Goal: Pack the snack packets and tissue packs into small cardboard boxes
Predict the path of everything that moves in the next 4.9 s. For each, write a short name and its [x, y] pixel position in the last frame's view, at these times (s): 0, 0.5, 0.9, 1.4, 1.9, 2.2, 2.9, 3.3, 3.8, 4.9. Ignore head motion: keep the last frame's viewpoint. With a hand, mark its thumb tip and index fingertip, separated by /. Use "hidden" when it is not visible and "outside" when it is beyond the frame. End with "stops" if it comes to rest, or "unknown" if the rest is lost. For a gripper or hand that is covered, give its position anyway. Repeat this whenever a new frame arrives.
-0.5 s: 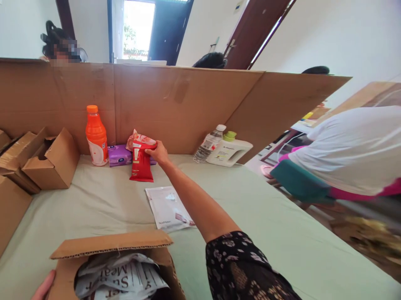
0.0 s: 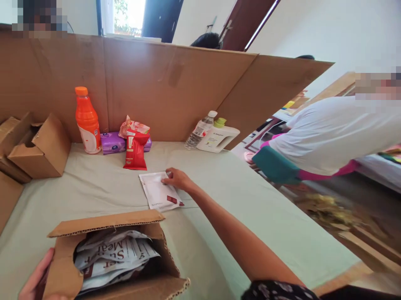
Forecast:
small cardboard box: hidden [118, 271] [118, 271] [117, 261] [55, 238] [8, 208] [9, 212] [9, 212] [9, 212] [12, 218]
white sachet: [160, 190] [137, 160] [117, 160] stops
bunch of Super Meal sachets: [114, 255] [114, 255] [114, 255] hidden hidden hidden hidden hidden hidden [37, 205]
right hand: [163, 180]/[165, 174] [140, 144]/[149, 146] [164, 203]/[150, 193] outside/[147, 251] [101, 213]/[86, 199] [52, 193]/[48, 180] [63, 276]/[53, 259] outside/[71, 299] outside [26, 193]/[8, 202]

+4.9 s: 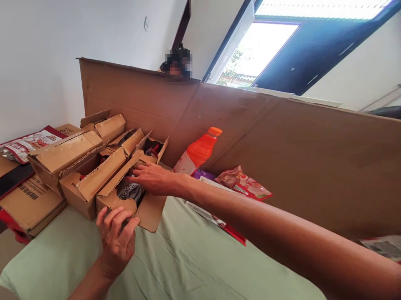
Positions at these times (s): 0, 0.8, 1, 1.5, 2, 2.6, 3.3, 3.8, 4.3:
bunch of Super Meal sachets: [130, 190] [129, 185] [129, 183] [128, 189] [131, 182] [247, 211] [215, 219] stops
left hand: [127, 222]/[138, 218] [127, 221]/[137, 218] [128, 222]/[137, 218] [124, 220]/[130, 217] [124, 218]/[107, 205] [134, 233]/[121, 225] [183, 207]/[178, 183] unknown
right hand: [142, 181]/[126, 178] [139, 184]/[137, 188] [140, 185]/[136, 186] [134, 182]/[133, 188] [143, 168]/[136, 171] [266, 195]/[268, 202] [157, 145]/[152, 145] [149, 156]/[150, 153] [152, 138]/[150, 139]

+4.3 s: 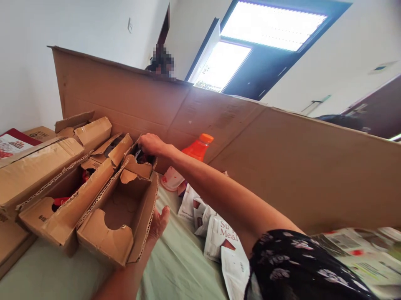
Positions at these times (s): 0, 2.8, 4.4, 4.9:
small cardboard box: [119, 215] [119, 227] stops
dark red snack packets: [143, 155] [249, 244] stops
red and tan snack packet: hidden hidden [226, 189] [273, 242]
left hand: [166, 203]/[157, 192] outside [56, 198]/[72, 185] [111, 163]/[108, 156]

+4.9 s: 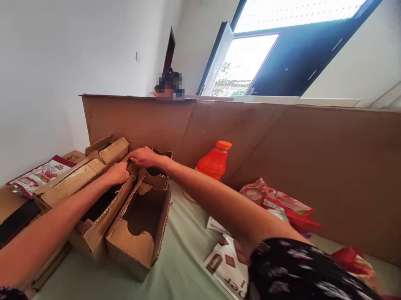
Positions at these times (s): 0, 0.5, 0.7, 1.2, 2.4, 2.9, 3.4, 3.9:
orange-edged clear snack packet: hidden [136, 164] [134, 166] [133, 164] [280, 221] [324, 244] stops
left hand: [133, 176]/[130, 170] [135, 182]/[132, 174] [132, 184]/[129, 177] [131, 184]/[128, 178] unknown
right hand: [132, 159]/[131, 162] [141, 168]/[139, 165] [133, 167]/[134, 162] [130, 163]/[131, 158] [242, 109]/[251, 121] [126, 169]/[127, 165] [217, 119]/[231, 133] [82, 172]/[80, 178]

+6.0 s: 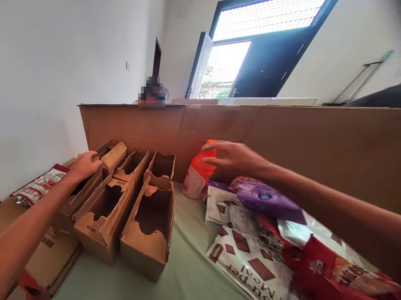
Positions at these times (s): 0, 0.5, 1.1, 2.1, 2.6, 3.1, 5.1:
small cardboard box: [149, 227] [149, 227] [149, 227] [149, 227] [149, 227] [149, 227] [162, 221]
purple tissue pack: [269, 201] [214, 263] [214, 263] [214, 263] [214, 263] [214, 263] [322, 297]
clear and red rice cracker bag: hidden [116, 156] [114, 157] [113, 117] [278, 168] [322, 197] [322, 197]
small taped cardboard box: [112, 155] [108, 155] [104, 157] [111, 156] [121, 151] hidden hidden
left hand: [101, 159]/[98, 155] [117, 170]/[114, 165] [119, 174]/[116, 168] [107, 165]/[103, 160] unknown
right hand: [200, 160]/[197, 156] [117, 156]/[111, 153] [113, 158]/[114, 154] [132, 113]/[129, 118] [322, 153]/[317, 154] outside outside

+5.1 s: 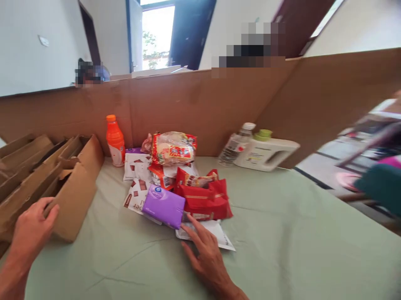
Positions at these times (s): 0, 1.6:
small cardboard box: [66, 203] [155, 275]
left hand: [55, 208]/[60, 200] [104, 295]/[108, 258]
right hand: [185, 240]/[178, 226] outside/[183, 273]

